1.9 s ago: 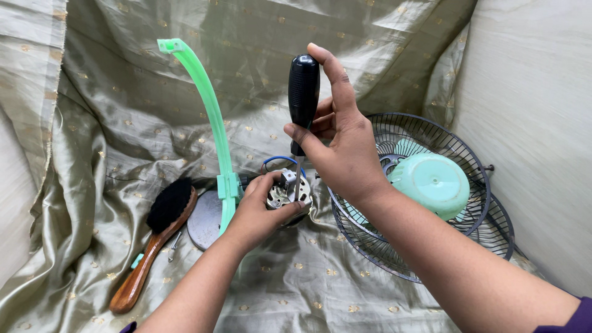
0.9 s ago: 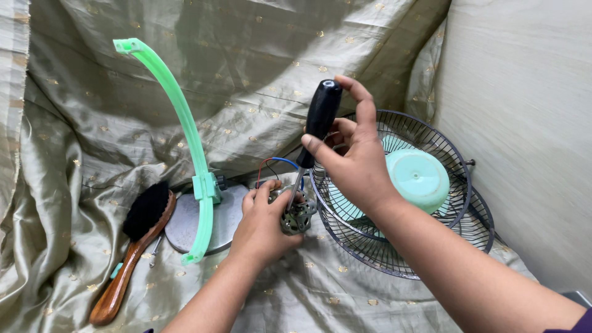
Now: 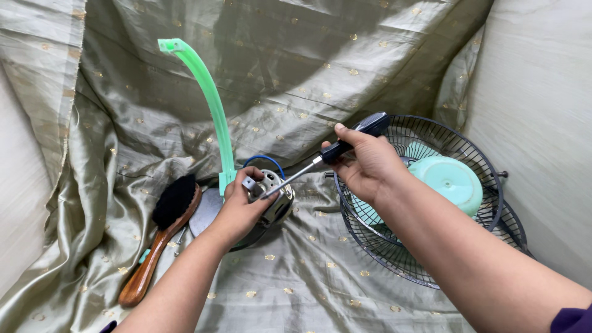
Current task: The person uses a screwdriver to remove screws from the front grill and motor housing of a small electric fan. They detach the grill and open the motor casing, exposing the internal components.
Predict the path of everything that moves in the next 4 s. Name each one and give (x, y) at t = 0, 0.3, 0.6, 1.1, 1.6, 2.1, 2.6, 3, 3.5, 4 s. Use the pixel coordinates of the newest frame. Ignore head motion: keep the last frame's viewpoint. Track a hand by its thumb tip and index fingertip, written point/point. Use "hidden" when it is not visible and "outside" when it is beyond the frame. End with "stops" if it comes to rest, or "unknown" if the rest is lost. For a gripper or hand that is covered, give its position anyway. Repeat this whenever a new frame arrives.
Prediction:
black-handled screwdriver: (339, 148) (343, 130) (336, 115) (312, 115) (316, 107) (310, 110) (311, 112) (308, 112) (313, 112) (313, 113)
metal fan motor: (268, 192) (284, 191) (286, 189) (289, 190) (285, 187) stops
left hand: (277, 193)/(259, 175) (299, 195)/(281, 171) (302, 190)/(284, 164) (304, 192)/(286, 162) (294, 194)/(278, 156) (300, 195)/(277, 156) (302, 194)/(277, 155) (305, 195)/(281, 157) stops
right hand: (338, 123)/(343, 128) (335, 114)/(349, 107) (327, 109)/(345, 82) (304, 124)/(349, 48) (308, 116)/(353, 38) (301, 120)/(338, 40) (303, 122)/(338, 45) stops

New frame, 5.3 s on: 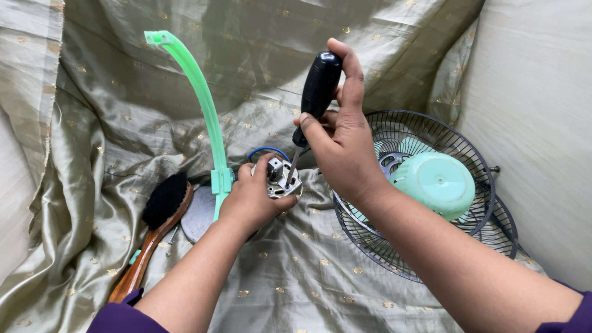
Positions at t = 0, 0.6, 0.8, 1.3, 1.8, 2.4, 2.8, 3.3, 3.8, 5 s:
black-handled screwdriver: (312, 110) (304, 113) (304, 111) (301, 111) (303, 112) (302, 129) (336, 119) (305, 116) (302, 109) (324, 118)
metal fan motor: (280, 182) (274, 181) (275, 185) (279, 180) (281, 180) (297, 184) (279, 177) (276, 178) (267, 178) (282, 177)
left hand: (295, 203)/(270, 155) (291, 198)/(255, 156) (293, 191)/(264, 157) (298, 202)/(269, 151) (294, 206)/(271, 152) (303, 218)/(278, 161) (293, 201)/(261, 152) (289, 203)/(261, 148) (282, 199)/(251, 148) (294, 206)/(273, 150)
right hand: (308, 121)/(343, 48) (292, 118)/(321, 62) (287, 118)/(319, 66) (286, 129)/(312, 60) (291, 126)/(297, 99) (300, 141)/(295, 109) (327, 124)/(338, 94) (289, 132)/(306, 104) (295, 122)/(304, 89) (303, 131)/(319, 119)

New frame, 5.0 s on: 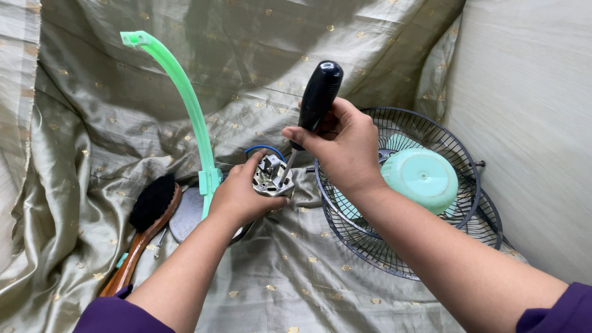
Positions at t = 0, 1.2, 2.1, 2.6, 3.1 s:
right hand: (289, 131)/(305, 119) (292, 127)/(312, 108) (303, 123)/(309, 98) (290, 128)/(304, 94) (294, 126)/(304, 101)

